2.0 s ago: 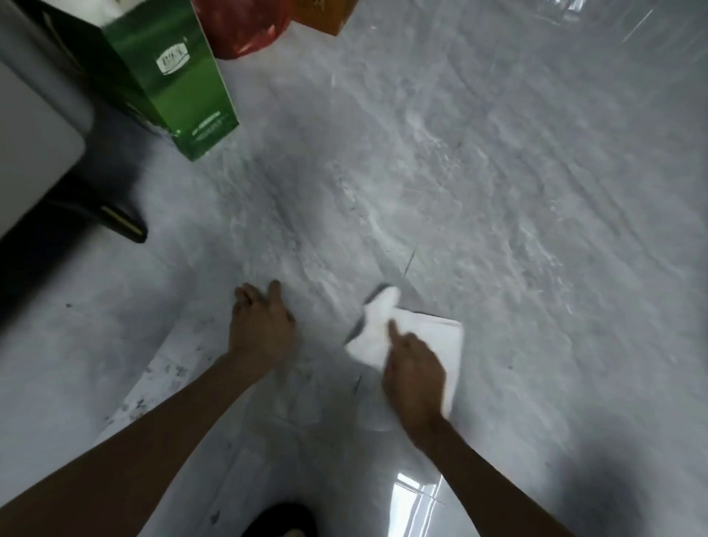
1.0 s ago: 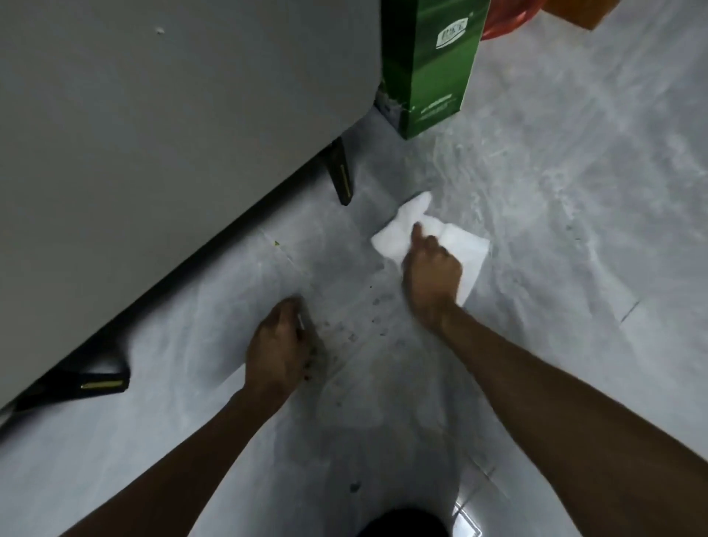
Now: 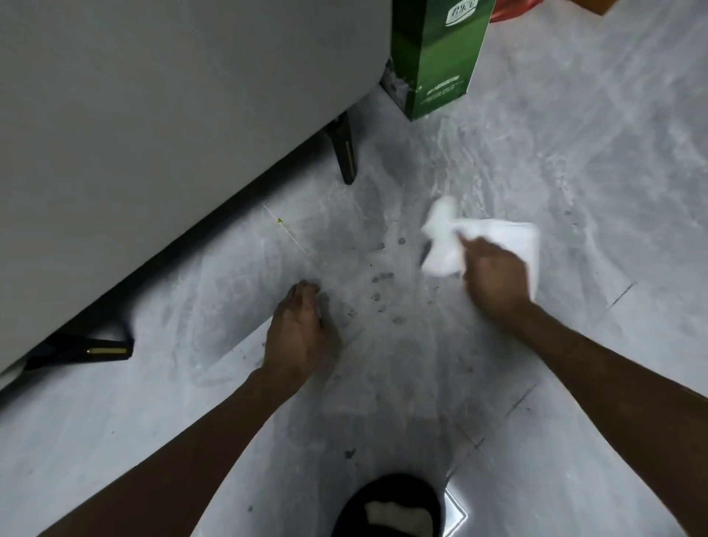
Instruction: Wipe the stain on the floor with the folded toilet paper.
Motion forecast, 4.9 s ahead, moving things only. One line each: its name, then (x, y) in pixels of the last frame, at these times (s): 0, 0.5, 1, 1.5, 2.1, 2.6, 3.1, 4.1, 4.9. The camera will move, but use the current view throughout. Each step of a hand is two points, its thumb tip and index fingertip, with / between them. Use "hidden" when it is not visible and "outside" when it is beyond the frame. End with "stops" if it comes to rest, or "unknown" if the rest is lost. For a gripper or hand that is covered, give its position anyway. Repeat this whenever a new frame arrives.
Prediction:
folded white toilet paper: (483, 244) (680, 332) outside outside (590, 512) (354, 321) (374, 289) (391, 273) (392, 242)
left hand: (320, 315)/(320, 290) (467, 345)/(470, 297) (583, 421)/(605, 360) (594, 443)/(618, 362) (485, 378)/(508, 346) (304, 303)/(303, 266) (310, 306)/(303, 264) (329, 303)/(319, 257) (340, 293)/(322, 257)
right hand: (477, 263)/(472, 233) (656, 346)/(659, 305) outside outside (582, 516)/(605, 487) (347, 331)/(342, 299) (374, 299)/(359, 276) (371, 281)/(368, 261) (383, 242)/(383, 239)

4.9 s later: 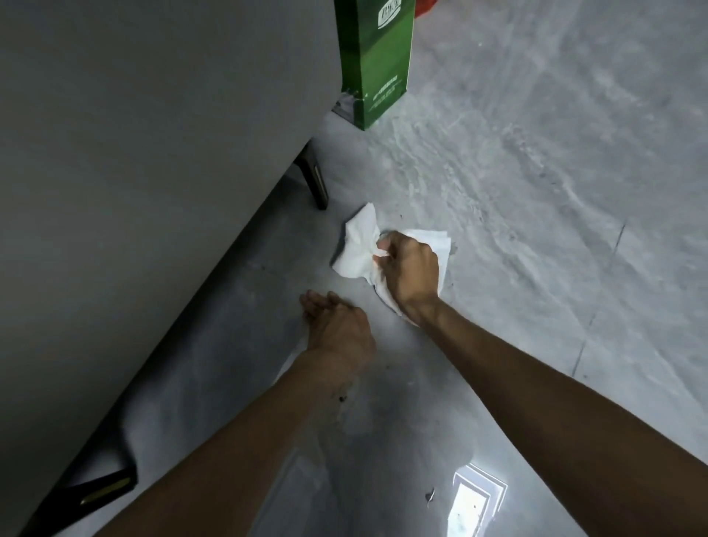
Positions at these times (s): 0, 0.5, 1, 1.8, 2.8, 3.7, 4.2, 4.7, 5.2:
folded white toilet paper: (391, 252) (395, 237) (460, 230) (462, 334) (512, 243) (382, 234) (392, 295) (379, 320) (389, 323)
left hand: (354, 323)/(322, 291) (355, 328)/(323, 290) (355, 327)/(322, 289) (357, 330)/(332, 294) (353, 327)/(324, 289) (349, 333)/(333, 312) (347, 331)/(336, 296) (329, 353)/(318, 334) (323, 379)/(297, 342)
right hand: (382, 256)/(380, 253) (387, 244)/(388, 240) (451, 224)/(455, 219) (447, 335)/(446, 335) (500, 239)/(506, 235) (373, 254)/(369, 237) (377, 304)/(377, 302) (363, 333)/(362, 326) (374, 326)/(375, 325)

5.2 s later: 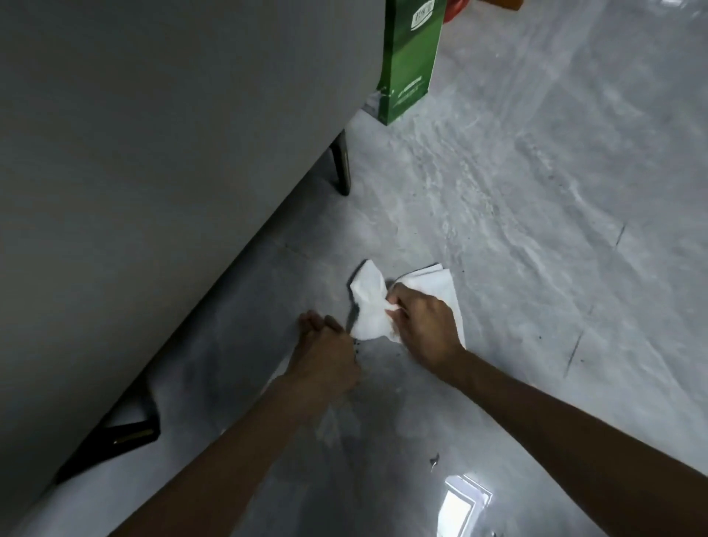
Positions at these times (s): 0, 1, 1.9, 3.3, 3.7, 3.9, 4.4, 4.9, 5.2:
folded white toilet paper: (405, 301) (442, 295) (593, 342) (566, 449) (598, 405) (456, 326) (363, 340) (501, 429) outside
left hand: (341, 349)/(317, 315) (356, 357)/(328, 319) (398, 344)/(379, 303) (492, 356)/(495, 316) (343, 368)/(344, 328) (308, 376)/(306, 337) (282, 419)/(262, 368) (309, 419)/(287, 367) (353, 434)/(350, 384)
right hand: (390, 303)/(392, 302) (426, 304)/(429, 305) (600, 335)/(598, 325) (556, 460)/(548, 412) (569, 376)/(586, 355) (431, 323)/(439, 289) (345, 352)/(334, 332) (515, 438)/(506, 416) outside

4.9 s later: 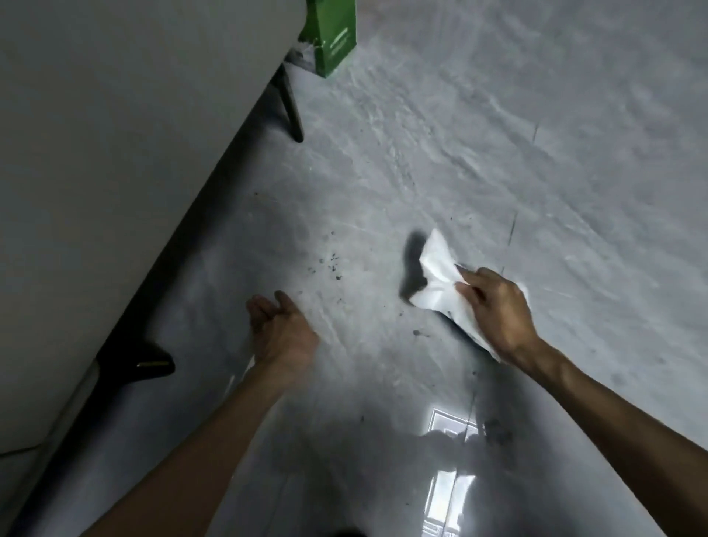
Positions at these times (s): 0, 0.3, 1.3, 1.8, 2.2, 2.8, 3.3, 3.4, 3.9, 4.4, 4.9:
folded white toilet paper: (462, 290) (559, 448) (333, 249) (341, 246) (348, 251) (335, 218) (327, 228) (324, 265) (320, 283) (315, 268) (307, 239)
left hand: (306, 326)/(278, 290) (346, 327)/(335, 289) (297, 330)/(267, 316) (300, 330)/(270, 314) (305, 331)/(280, 319) (303, 328)/(268, 304) (291, 331)/(270, 313) (286, 328)/(264, 305) (283, 327)/(259, 294) (287, 328)/(252, 286) (287, 329)/(248, 277)
right hand: (473, 292)/(465, 280) (552, 424)/(551, 400) (333, 256)/(330, 257) (335, 258)/(337, 258) (341, 255)/(342, 254) (331, 228)/(329, 229) (321, 236)/(323, 235) (318, 286)/(320, 284) (311, 292)/(315, 292) (311, 288)/(310, 287) (302, 246)/(303, 241)

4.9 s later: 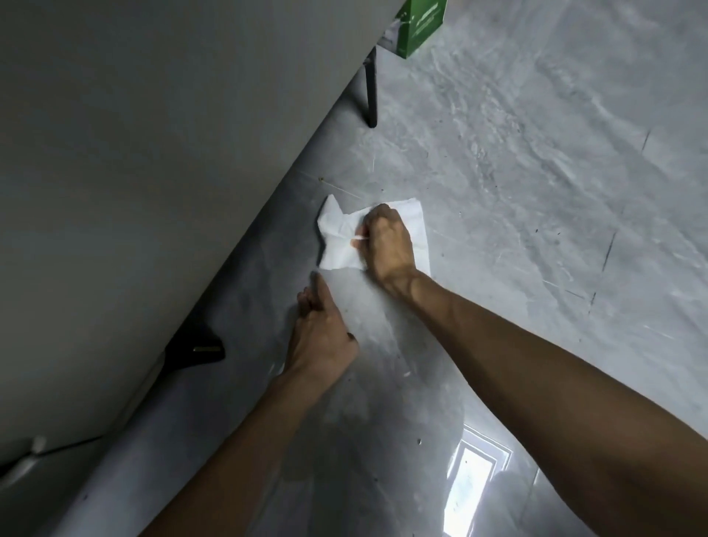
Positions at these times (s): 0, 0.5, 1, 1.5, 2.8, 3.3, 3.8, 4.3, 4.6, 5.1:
folded white toilet paper: (373, 235) (382, 291) (418, 322) (423, 236) (442, 242) (382, 229) (381, 238) (400, 343) (381, 220) (413, 406)
left hand: (346, 331)/(310, 270) (347, 327)/(316, 270) (354, 324)/(327, 271) (383, 329)/(356, 275) (388, 335)/(366, 283) (341, 325)/(320, 284) (357, 327)/(326, 283) (344, 325)/(313, 277) (346, 325)/(311, 276) (334, 314)/(316, 277)
right hand: (367, 242)/(369, 237) (364, 291)/(351, 287) (401, 331)/(397, 328) (418, 254)/(415, 253) (436, 247)/(429, 246) (379, 235)/(372, 234) (377, 236)/(375, 236) (390, 344)/(375, 340) (376, 222)/(368, 223) (412, 399)/(401, 405)

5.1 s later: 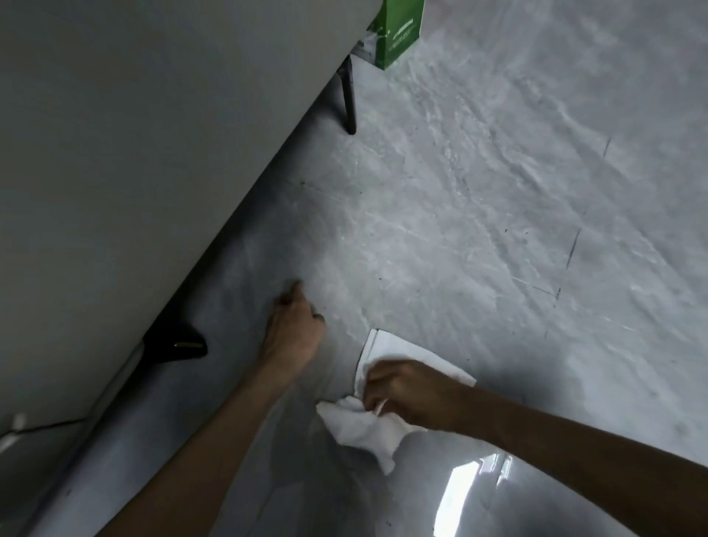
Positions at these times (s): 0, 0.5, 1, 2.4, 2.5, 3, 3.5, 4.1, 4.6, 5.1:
folded white toilet paper: (387, 396) (374, 352) (382, 222) (664, 340) (581, 302) (401, 285) (475, 272) outside outside outside
left hand: (312, 309)/(296, 275) (318, 313)/(308, 277) (324, 314)/(306, 275) (442, 348)/(448, 313) (412, 339)/(420, 313) (334, 327)/(322, 301) (370, 320)/(366, 295) (597, 408)/(613, 376) outside outside
right hand: (386, 390)/(376, 396) (353, 352)/(334, 344) (359, 231)/(364, 239) (629, 328)/(638, 309) (569, 303)/(583, 281) (395, 278)/(391, 272) (460, 280)/(455, 254) outside outside outside

